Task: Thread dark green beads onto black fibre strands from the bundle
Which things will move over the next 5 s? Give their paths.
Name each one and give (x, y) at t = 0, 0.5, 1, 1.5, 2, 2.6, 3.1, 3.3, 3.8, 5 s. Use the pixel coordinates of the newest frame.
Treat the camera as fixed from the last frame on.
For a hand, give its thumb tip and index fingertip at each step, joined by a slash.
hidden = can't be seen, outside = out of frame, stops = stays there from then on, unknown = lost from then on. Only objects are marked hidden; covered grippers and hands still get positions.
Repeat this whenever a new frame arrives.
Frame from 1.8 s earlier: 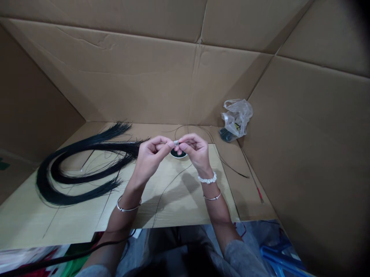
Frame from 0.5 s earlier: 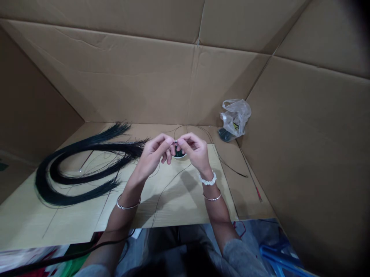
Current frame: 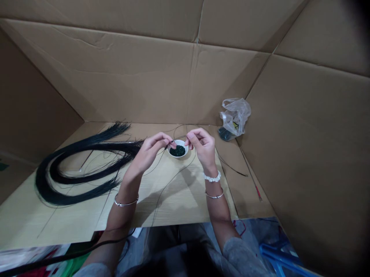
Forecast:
black fibre strand with green beads: (175, 139) (176, 138) (176, 141) (175, 136) (175, 133) (174, 130) (175, 133) (175, 133) (178, 137) (179, 140)
left hand: (170, 139)/(173, 145) (172, 137)/(177, 147) (172, 145)/(175, 153) (173, 143)/(171, 152) (174, 138)/(176, 141) (174, 136)/(175, 137) (174, 138)/(174, 141) (174, 138)/(175, 141) (176, 142)/(177, 147) (181, 140)/(177, 146)
right hand: (187, 133)/(187, 138) (193, 129)/(192, 134) (203, 126)/(202, 131) (202, 128)/(201, 135) (209, 124)/(195, 132) (158, 150)/(158, 152) (154, 156)/(157, 162) (157, 157)/(161, 158) (187, 133)/(186, 141) (184, 135)/(182, 144)

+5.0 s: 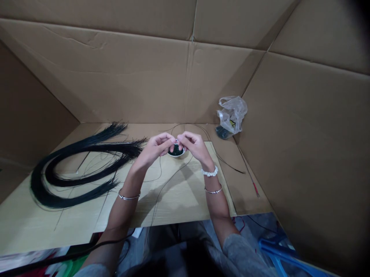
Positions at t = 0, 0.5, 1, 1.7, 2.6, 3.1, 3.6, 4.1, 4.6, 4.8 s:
black fibre strand with green beads: (176, 138) (172, 134) (172, 135) (169, 136) (172, 141) (172, 142) (173, 143) (171, 147) stops
small dark green bead: hidden hidden hidden (182, 132) (179, 138) (179, 140) (180, 141) (180, 146) (180, 148) (180, 149)
left hand: (177, 139)/(174, 145) (174, 137)/(171, 142) (173, 137)/(170, 141) (166, 137)/(164, 141) (168, 142)/(167, 146) (169, 143)/(167, 147) (170, 145)/(168, 148) (170, 147)/(167, 151) (170, 149)/(167, 153) (170, 150)/(168, 154)
right hand: (180, 134)/(179, 143) (173, 149)/(172, 151) unknown

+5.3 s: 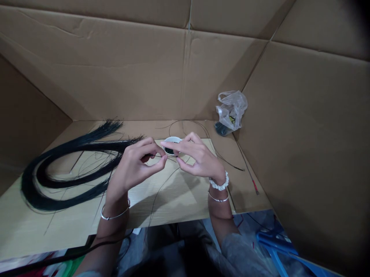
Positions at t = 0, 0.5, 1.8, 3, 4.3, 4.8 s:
black fibre strand with green beads: (169, 155) (170, 159) (167, 142) (167, 136) (170, 137) (169, 138)
small dark green bead: (176, 157) (175, 160) (174, 141) (178, 132) (177, 134) (178, 138)
left hand: (165, 156)/(163, 160) (165, 159)/(164, 164) (165, 144)/(161, 148) (163, 138)/(161, 142) (166, 140)/(165, 143) (164, 140)/(163, 142)
right hand: (177, 156)/(160, 144) (176, 160)/(160, 143) (173, 143)/(174, 144) (178, 131)/(177, 132) (177, 133)/(176, 132) (179, 140)/(178, 138)

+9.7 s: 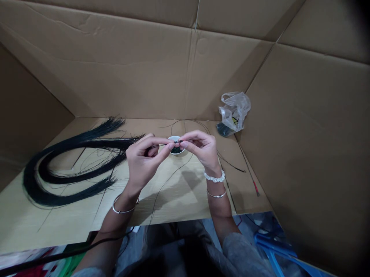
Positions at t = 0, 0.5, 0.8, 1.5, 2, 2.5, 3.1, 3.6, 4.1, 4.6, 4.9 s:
left hand: (172, 144)/(172, 142) (172, 144)/(171, 143) (173, 144)/(172, 142) (173, 143)/(173, 141) (174, 143)/(173, 141) (175, 143)/(174, 142) (172, 139)/(170, 143) (171, 147)/(180, 137) (175, 149)/(181, 134) stops
right hand: (179, 145)/(180, 140) (177, 145)/(178, 141) (178, 145)/(177, 143) (177, 146)/(174, 143) (179, 142)/(178, 145) (180, 141)/(178, 146) (202, 123)/(200, 130) (210, 121)/(207, 128) (209, 122)/(207, 128) (216, 121)/(214, 127) (216, 122)/(214, 127)

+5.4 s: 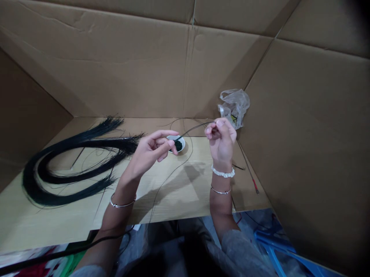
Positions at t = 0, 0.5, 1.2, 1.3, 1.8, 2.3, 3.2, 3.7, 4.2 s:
black fibre strand with green beads: (179, 138) (180, 138) (180, 138) (180, 137) (180, 137) (180, 138) (173, 134) (164, 124) (165, 126)
left hand: (176, 142)/(179, 135) (177, 142)/(179, 136) (176, 141)/(179, 136) (174, 138)/(180, 136) (171, 136)/(180, 138) (170, 134)/(181, 140) (173, 136)/(174, 145) (161, 128)/(166, 129) (164, 129)/(168, 132)
right hand: (217, 120)/(213, 128) (217, 121)/(214, 129) (218, 122)/(215, 130) (218, 121)/(215, 129) (216, 121)/(213, 128) (212, 122)/(210, 128) (192, 124)/(189, 131) (169, 146)/(168, 149) unknown

